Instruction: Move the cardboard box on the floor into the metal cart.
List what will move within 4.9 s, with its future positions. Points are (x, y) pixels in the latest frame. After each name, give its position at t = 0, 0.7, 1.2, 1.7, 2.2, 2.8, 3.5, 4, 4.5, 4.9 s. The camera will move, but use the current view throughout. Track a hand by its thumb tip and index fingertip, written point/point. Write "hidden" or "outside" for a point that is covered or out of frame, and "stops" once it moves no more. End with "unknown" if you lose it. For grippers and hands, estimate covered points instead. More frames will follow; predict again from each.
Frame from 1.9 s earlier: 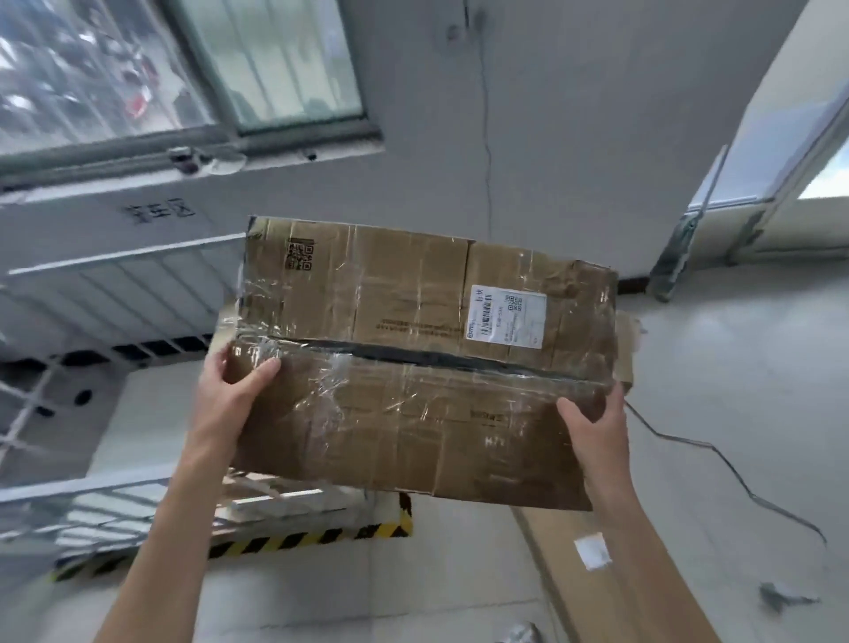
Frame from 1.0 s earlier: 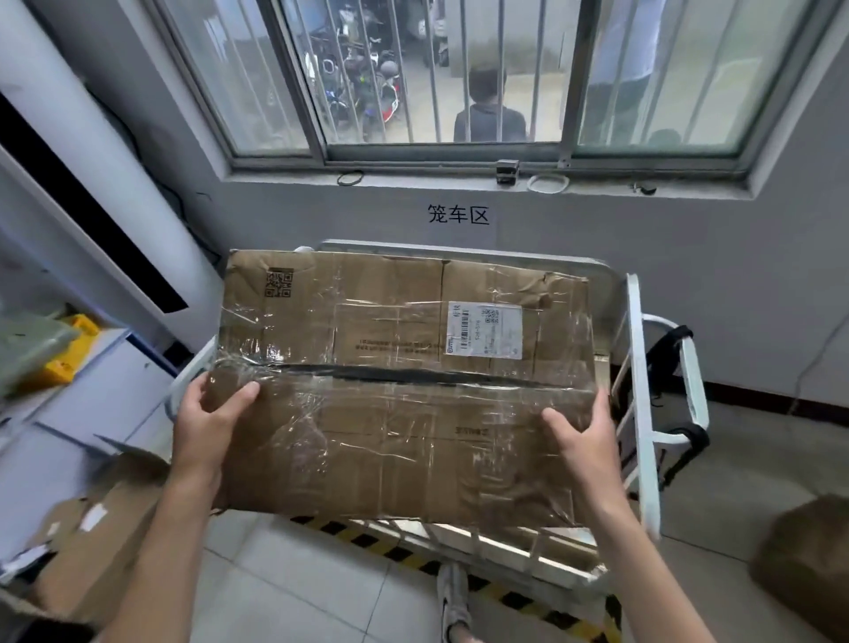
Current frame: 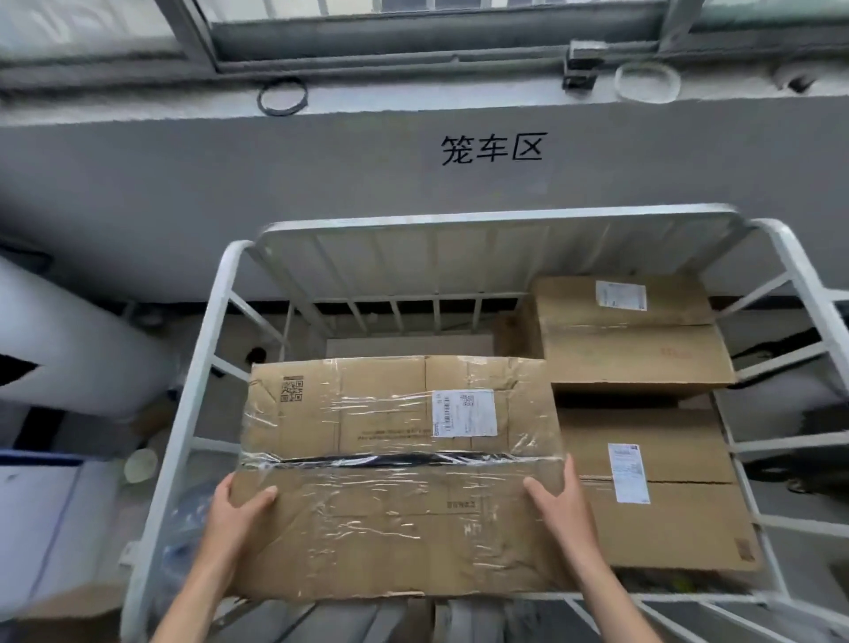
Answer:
heavily taped cardboard box: (401, 471) (393, 445) (410, 461) (416, 419) (420, 362) (423, 374) stops
left hand: (275, 494)/(240, 476) (315, 453)/(300, 449) (374, 500)/(357, 460) (399, 468)/(394, 430) (401, 399)/(396, 367) (441, 463)/(444, 426) outside outside outside outside
right hand: (524, 480)/(569, 452) (470, 457)/(502, 444) (457, 505)/(470, 471) (456, 459)/(462, 435) (459, 382)/(468, 370) (518, 461)/(533, 435) outside outside outside outside

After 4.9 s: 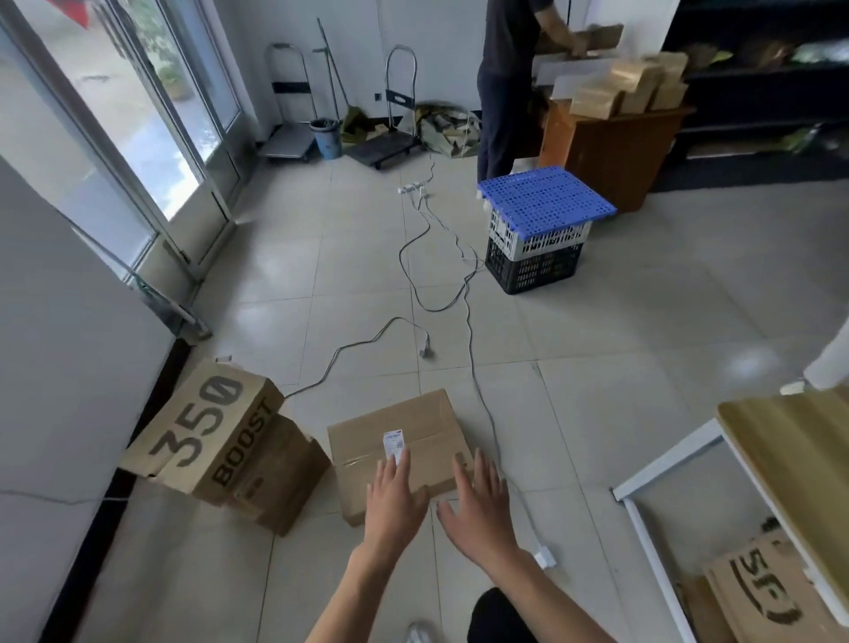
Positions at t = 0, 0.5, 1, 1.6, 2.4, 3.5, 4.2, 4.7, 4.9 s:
plain cardboard box with white label: (398, 448) (398, 448) (398, 448) (398, 448) (404, 452) (133, 525) hidden hidden hidden
left hand: (421, 486)/(401, 442) (418, 412)/(401, 392) (406, 446)/(395, 434) (369, 487)/(345, 480) (360, 485)/(338, 494) outside unknown
right hand: (442, 493)/(458, 449) (446, 414)/(451, 389) (433, 420)/(437, 404) (447, 453)/(456, 432) (441, 412)/(455, 410) (237, 387)/(245, 344) outside unknown

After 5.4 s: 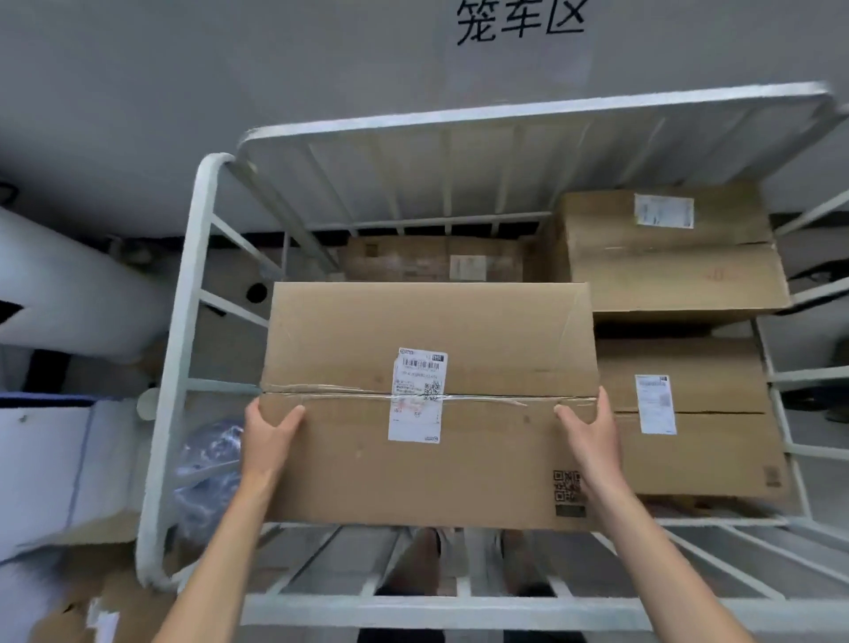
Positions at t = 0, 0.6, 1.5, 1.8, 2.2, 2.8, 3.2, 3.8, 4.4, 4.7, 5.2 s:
plain cardboard box with white label: (430, 400) (414, 416) (433, 410) (434, 407) (430, 414) stops
left hand: (301, 407)/(266, 397) (331, 413)/(321, 412) (413, 461)/(404, 415) (412, 448)/(406, 414) (437, 431)/(429, 396) (527, 485)/(507, 423) (736, 596)/(740, 506) outside outside outside outside
right hand: (558, 406)/(601, 385) (500, 425)/(523, 416) (471, 442)/(484, 413) (480, 440)/(488, 412) (506, 425)/(513, 400) (546, 484)/(579, 442) (778, 634)/outside outside outside outside outside

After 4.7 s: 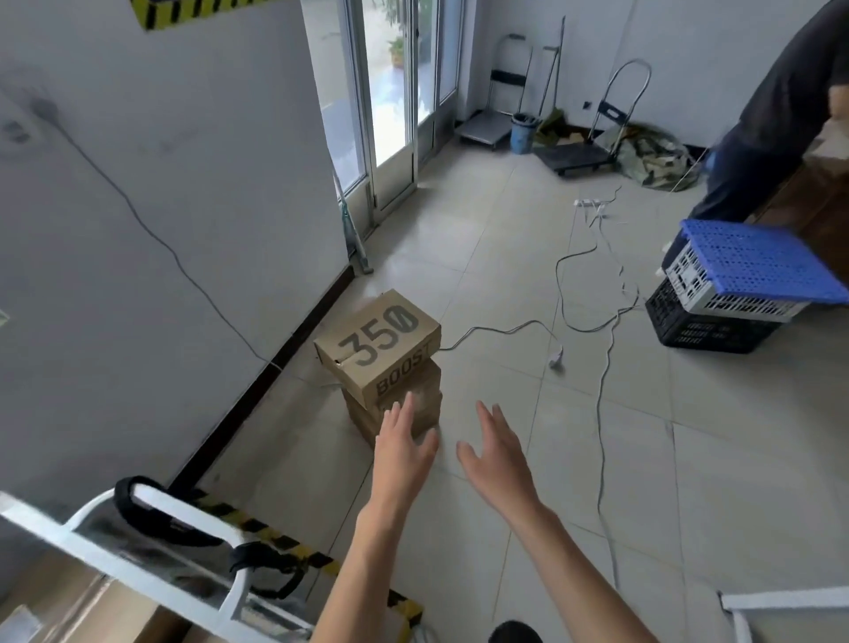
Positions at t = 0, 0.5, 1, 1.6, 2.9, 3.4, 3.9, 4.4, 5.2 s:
350 BOOST shoe box: (379, 345) (379, 345) (379, 345) (380, 345) (283, 417) outside outside outside outside
left hand: (430, 430)/(405, 391) (407, 339)/(382, 324) (370, 321)/(355, 310) (365, 342)/(347, 351) (304, 440)/(290, 480) outside outside unknown
right hand: (462, 441)/(479, 400) (440, 335)/(446, 311) (394, 292)/(390, 276) (418, 309)/(415, 301) (301, 313)/(273, 297) (301, 523)/(242, 485) outside outside outside

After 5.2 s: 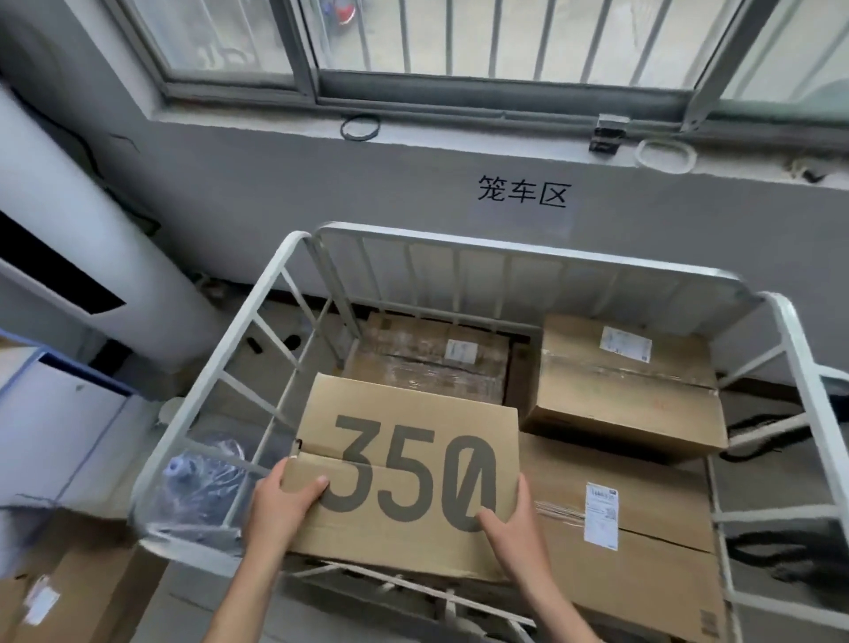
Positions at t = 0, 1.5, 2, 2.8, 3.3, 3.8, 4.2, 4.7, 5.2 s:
350 BOOST shoe box: (405, 475) (429, 454) (445, 454) stops
left hand: (327, 480)/(307, 470) (397, 462)/(369, 432) (411, 453)/(400, 427) (523, 517)/(529, 470) outside outside outside outside outside
right hand: (477, 514)/(512, 472) (444, 494)/(465, 457) (460, 487)/(472, 455) (546, 546)/(599, 531) outside outside outside outside outside

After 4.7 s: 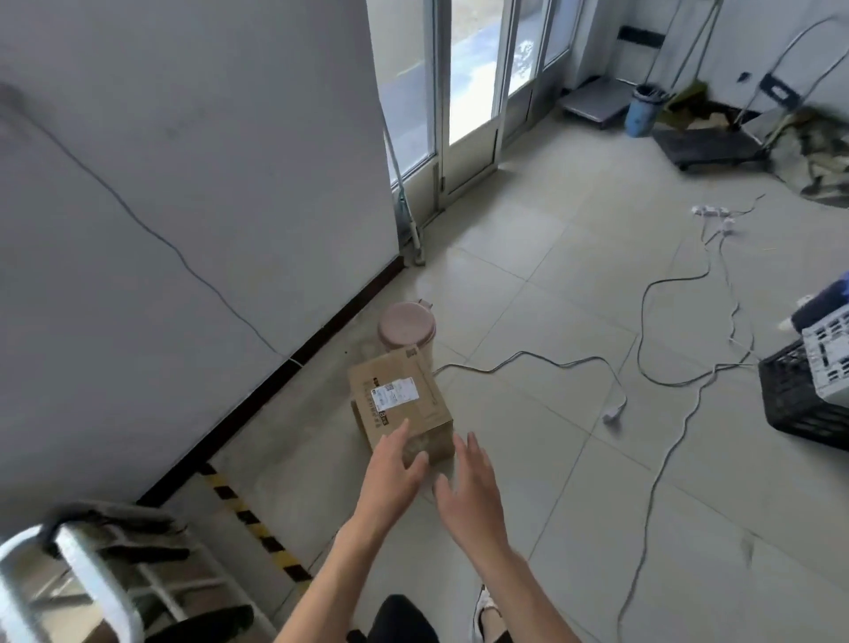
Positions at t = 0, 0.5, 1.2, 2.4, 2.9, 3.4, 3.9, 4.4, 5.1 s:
small cardboard box with black print: (399, 399) (399, 399) (399, 405) (332, 357) (197, 460) outside outside hidden hidden
left hand: (423, 458)/(414, 420) (395, 396)/(393, 370) (377, 391)/(361, 391) (304, 331)/(285, 357) (138, 468)/(107, 504) outside unknown
right hand: (440, 475)/(458, 432) (411, 392)/(416, 367) (409, 381)/(413, 367) (348, 300)/(348, 290) (225, 376)/(208, 346) outside unknown

